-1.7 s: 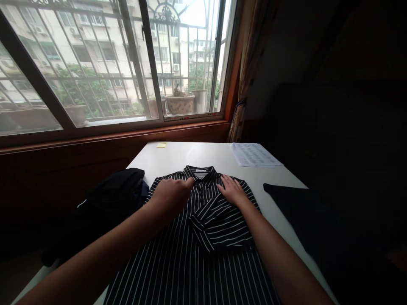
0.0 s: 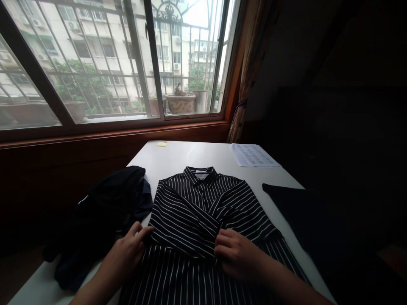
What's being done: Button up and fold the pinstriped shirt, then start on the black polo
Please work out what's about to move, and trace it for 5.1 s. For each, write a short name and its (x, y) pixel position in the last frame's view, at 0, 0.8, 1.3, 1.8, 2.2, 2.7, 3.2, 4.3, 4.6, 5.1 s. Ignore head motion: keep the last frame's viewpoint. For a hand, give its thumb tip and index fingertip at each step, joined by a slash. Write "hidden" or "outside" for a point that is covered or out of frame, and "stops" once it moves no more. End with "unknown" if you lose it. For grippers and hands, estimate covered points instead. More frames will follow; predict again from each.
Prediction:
black pinstriped shirt: (200, 241) (202, 241) (202, 242) (201, 238) (201, 236) (202, 232) stops
left hand: (139, 241)/(154, 229) (177, 192)/(175, 181) (188, 193)/(187, 184) (178, 181)/(175, 174) (192, 182)/(189, 174) (191, 178)/(188, 170) (190, 174)/(187, 167) (146, 221)/(156, 211) (168, 209)/(171, 199) (178, 188)/(178, 178)
right hand: (224, 261)/(218, 259) (225, 262)/(214, 254) (215, 204)/(213, 192) (223, 192)/(223, 183) (215, 184)/(217, 176) (216, 181)/(219, 173) (219, 177)/(218, 172) (216, 207)/(213, 200) (212, 202)/(208, 194) (190, 221)/(188, 203)

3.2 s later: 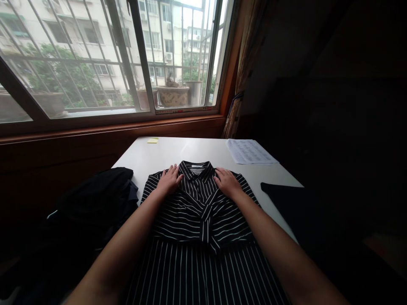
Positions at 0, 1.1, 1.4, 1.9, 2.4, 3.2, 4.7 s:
black pinstriped shirt: (198, 236) (200, 244) (199, 245) (198, 241) (197, 241) (198, 244) (200, 241)
left hand: (183, 175)/(180, 167) (132, 233)/(145, 220) (157, 220)/(162, 206) (170, 191)/(170, 179) (166, 188)/(165, 177) (200, 220)/(205, 206) (186, 182)/(185, 175)
right hand: (215, 178)/(214, 171) (212, 212)/(209, 204) (208, 209)/(204, 199) (183, 231)/(182, 210) (193, 224)/(189, 205) (215, 206)/(211, 194) (210, 214)/(210, 197)

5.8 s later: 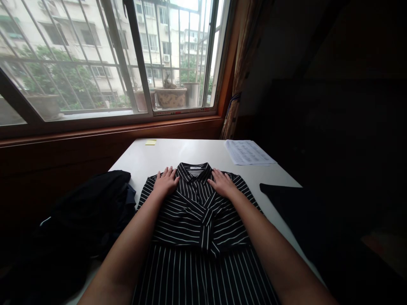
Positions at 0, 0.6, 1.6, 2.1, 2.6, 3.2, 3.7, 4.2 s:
black pinstriped shirt: (197, 241) (198, 241) (198, 242) (198, 240) (198, 242) (200, 247) (200, 252) (200, 252)

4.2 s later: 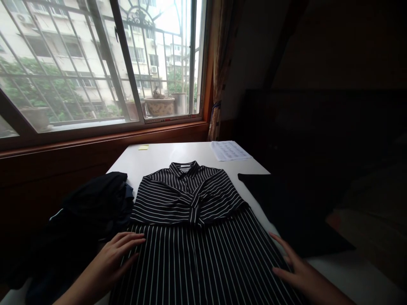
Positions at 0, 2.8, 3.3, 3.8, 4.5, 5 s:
black pinstriped shirt: (189, 229) (228, 232) (221, 229) (204, 221) stops
left hand: (135, 255)/(145, 241) (177, 179)/(174, 175) (165, 176)/(163, 177) (148, 177)/(145, 177) stops
right hand: (275, 265)/(269, 234) (281, 199)/(279, 191) (288, 195)/(291, 203) (258, 180)/(259, 191) (271, 179)/(271, 176) (281, 200)/(270, 190)

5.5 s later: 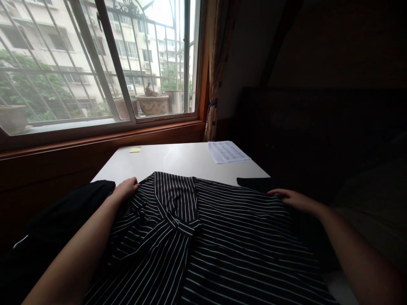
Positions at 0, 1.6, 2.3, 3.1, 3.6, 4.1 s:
black pinstriped shirt: (201, 233) (203, 226) (200, 224) (199, 227) (200, 231) (199, 235)
left hand: (139, 186)/(137, 184) (155, 170)/(152, 168) (152, 169)/(151, 169) (155, 173)/(153, 169) (161, 209)/(163, 204) (153, 226)/(156, 217)
right hand: (282, 204)/(269, 195) (273, 178)/(269, 177) (258, 183)/(260, 181) (268, 193)/(266, 184) (296, 244)/(300, 254) (319, 262)/(308, 250)

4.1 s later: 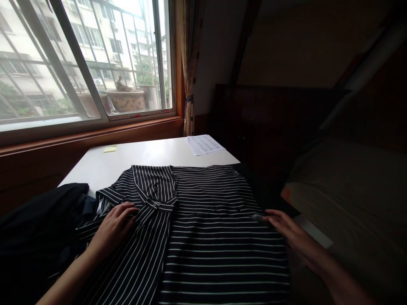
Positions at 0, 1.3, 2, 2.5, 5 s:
right hand: (270, 218)/(265, 213) (263, 216)/(264, 210) (262, 200)/(261, 198) (262, 208)/(262, 202) (255, 202)/(260, 203)

